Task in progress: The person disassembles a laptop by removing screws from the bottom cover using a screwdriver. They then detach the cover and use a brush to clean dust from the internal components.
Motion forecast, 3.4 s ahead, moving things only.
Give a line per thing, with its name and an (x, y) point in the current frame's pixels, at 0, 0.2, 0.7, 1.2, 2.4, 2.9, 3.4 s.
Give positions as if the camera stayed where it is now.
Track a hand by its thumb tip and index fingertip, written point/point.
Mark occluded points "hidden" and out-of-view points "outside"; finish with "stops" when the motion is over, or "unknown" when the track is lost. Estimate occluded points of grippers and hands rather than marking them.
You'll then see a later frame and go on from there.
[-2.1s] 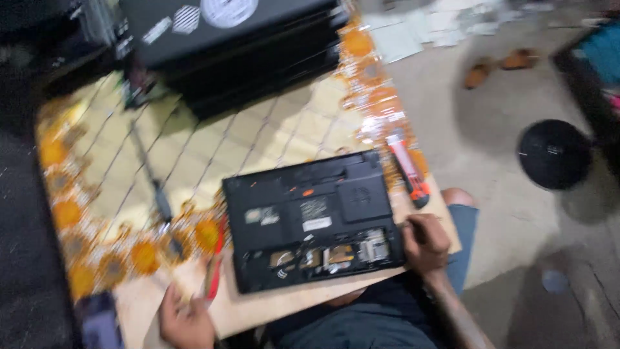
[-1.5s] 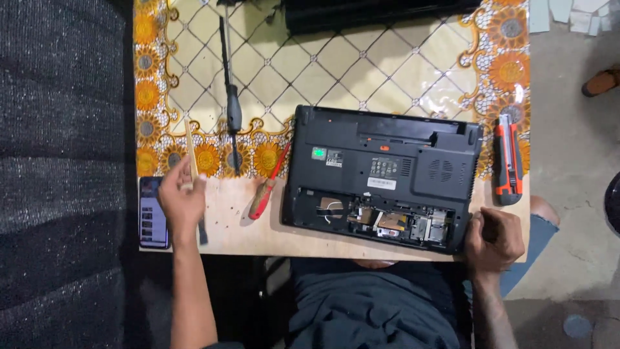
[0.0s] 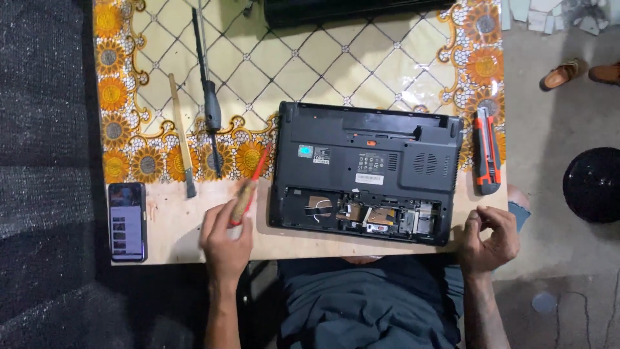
red and tan screwdriver: (248, 191) (230, 197) (429, 249) (460, 228) (466, 233) (472, 237) (583, 200)
black laptop with open bottom panel: (364, 173) (364, 173) (364, 173) (365, 170) (366, 184) (367, 186) (363, 191)
left hand: (241, 216)/(233, 199) (232, 232)/(218, 218) (348, 262)/(334, 231) (287, 210)/(269, 193) (293, 235)/(273, 224) (295, 240)/(278, 229) (295, 240)/(277, 232)
right hand: (478, 213)/(480, 210) (458, 221)/(463, 221) (434, 249)/(430, 236) (437, 229)/(451, 226) (452, 233)/(466, 216) (451, 234)/(466, 219) (540, 194)/(567, 175)

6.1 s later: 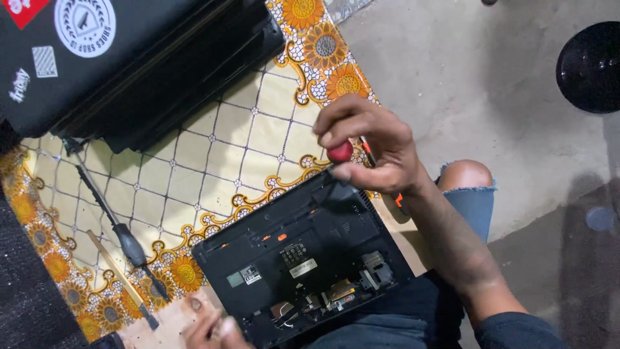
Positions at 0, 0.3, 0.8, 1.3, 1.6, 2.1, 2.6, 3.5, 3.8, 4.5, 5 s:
red and tan screwdriver: (339, 155) (328, 163) (334, 153) (334, 155) (323, 166) (327, 158) (323, 155) (339, 239) (332, 236) (325, 200) (367, 145)
left hand: (248, 305)/(234, 296) (329, 177)/(336, 167) (345, 164)/(347, 165) (341, 160)/(343, 166) (341, 172)/(334, 179) (346, 163)/(338, 165) (347, 166)/(341, 168) (335, 162)/(337, 171) (336, 159)/(338, 164) (333, 156)/(345, 150) (343, 164)/(348, 155)
right hand: (329, 178)/(323, 148) (326, 176)/(315, 151) (351, 173)/(329, 133) (337, 164)/(333, 152) (343, 166)/(320, 149) (334, 166)/(331, 166) (338, 167)/(324, 157) (342, 154)/(326, 163) (337, 178)/(324, 181) (348, 193)/(337, 187) (352, 154)/(355, 156)

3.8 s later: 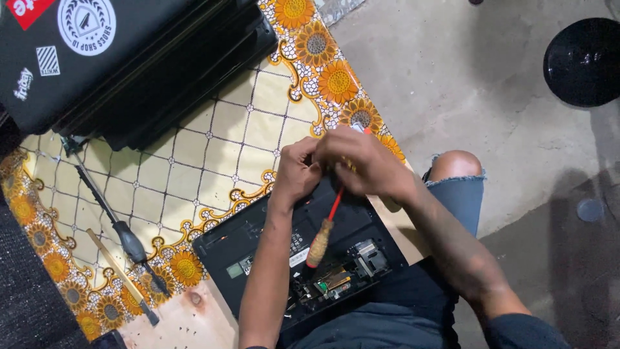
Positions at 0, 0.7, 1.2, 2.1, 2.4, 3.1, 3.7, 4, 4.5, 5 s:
red and tan screwdriver: (326, 225) (319, 191) (358, 137) (344, 136) (339, 139) (334, 143) (334, 139) (319, 144) (312, 153) (333, 139)
left hand: (329, 152)/(331, 157) (327, 149)/(338, 143) (336, 157)/(341, 148) (338, 152)/(336, 153) (340, 157)/(339, 155) (338, 158)/(334, 160) (340, 158)/(331, 158) (340, 159)/(333, 163) (335, 162)/(332, 166) (340, 159)/(335, 155)
right hand: (330, 170)/(317, 172) (341, 184)/(331, 178) (344, 146)/(347, 148) (328, 149)/(335, 151) (329, 150)/(333, 156) (327, 158)/(326, 150) (319, 154)/(326, 153) (325, 152)/(307, 133) (324, 154)/(308, 143) (319, 155)/(321, 154)

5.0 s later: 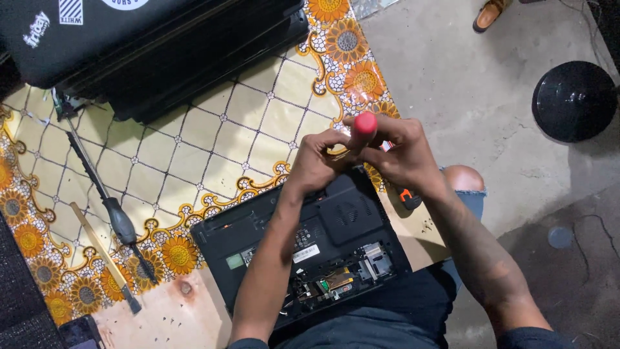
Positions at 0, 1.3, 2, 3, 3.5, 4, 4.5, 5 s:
red and tan screwdriver: (360, 136) (358, 131) (349, 130) (360, 134) (363, 141) (366, 139) (378, 135) (372, 124)
left hand: (363, 157)/(357, 153) (363, 156)/(356, 157) (345, 159)/(346, 153) (346, 154)/(349, 156) stops

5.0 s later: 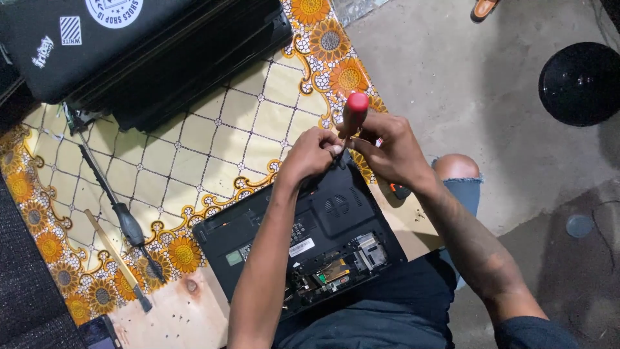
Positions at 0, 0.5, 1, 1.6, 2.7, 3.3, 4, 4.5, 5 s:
red and tan screwdriver: (354, 117) (358, 115) (345, 123) (356, 110) (348, 130) (368, 101) (340, 116) stops
right hand: (343, 140)/(346, 140) (350, 137)/(346, 137) (342, 141)/(341, 142) (354, 135)/(348, 136) (343, 142)/(338, 142) (358, 126)/(353, 131) (346, 127)/(345, 139) (345, 126)/(345, 140) (344, 122)/(346, 138)

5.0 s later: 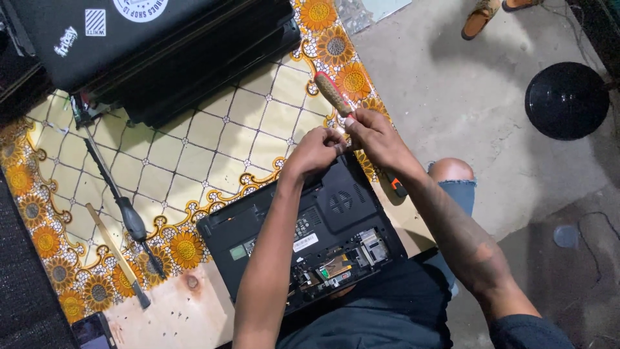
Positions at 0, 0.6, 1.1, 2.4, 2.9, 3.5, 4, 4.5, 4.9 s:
red and tan screwdriver: (345, 111) (389, 103) (408, 141) (392, 151) (483, 172) (459, 170) (454, 172) (459, 173) (464, 179)
left hand: (343, 150)/(346, 148) (343, 149)/(346, 147) (345, 149)/(346, 146) (340, 194)/(347, 182) (235, 271)/(240, 255) (156, 326)/(155, 321) (165, 311)/(171, 303) (166, 308)/(171, 301) (222, 290)/(200, 276)
right hand: (350, 120)/(351, 136) (382, 118)/(381, 126) (382, 149)/(388, 151) (352, 172)/(360, 162) (460, 178)/(460, 174) (452, 169)/(451, 176) (444, 175)/(444, 180) (448, 175)/(447, 179) (460, 175)/(458, 174)

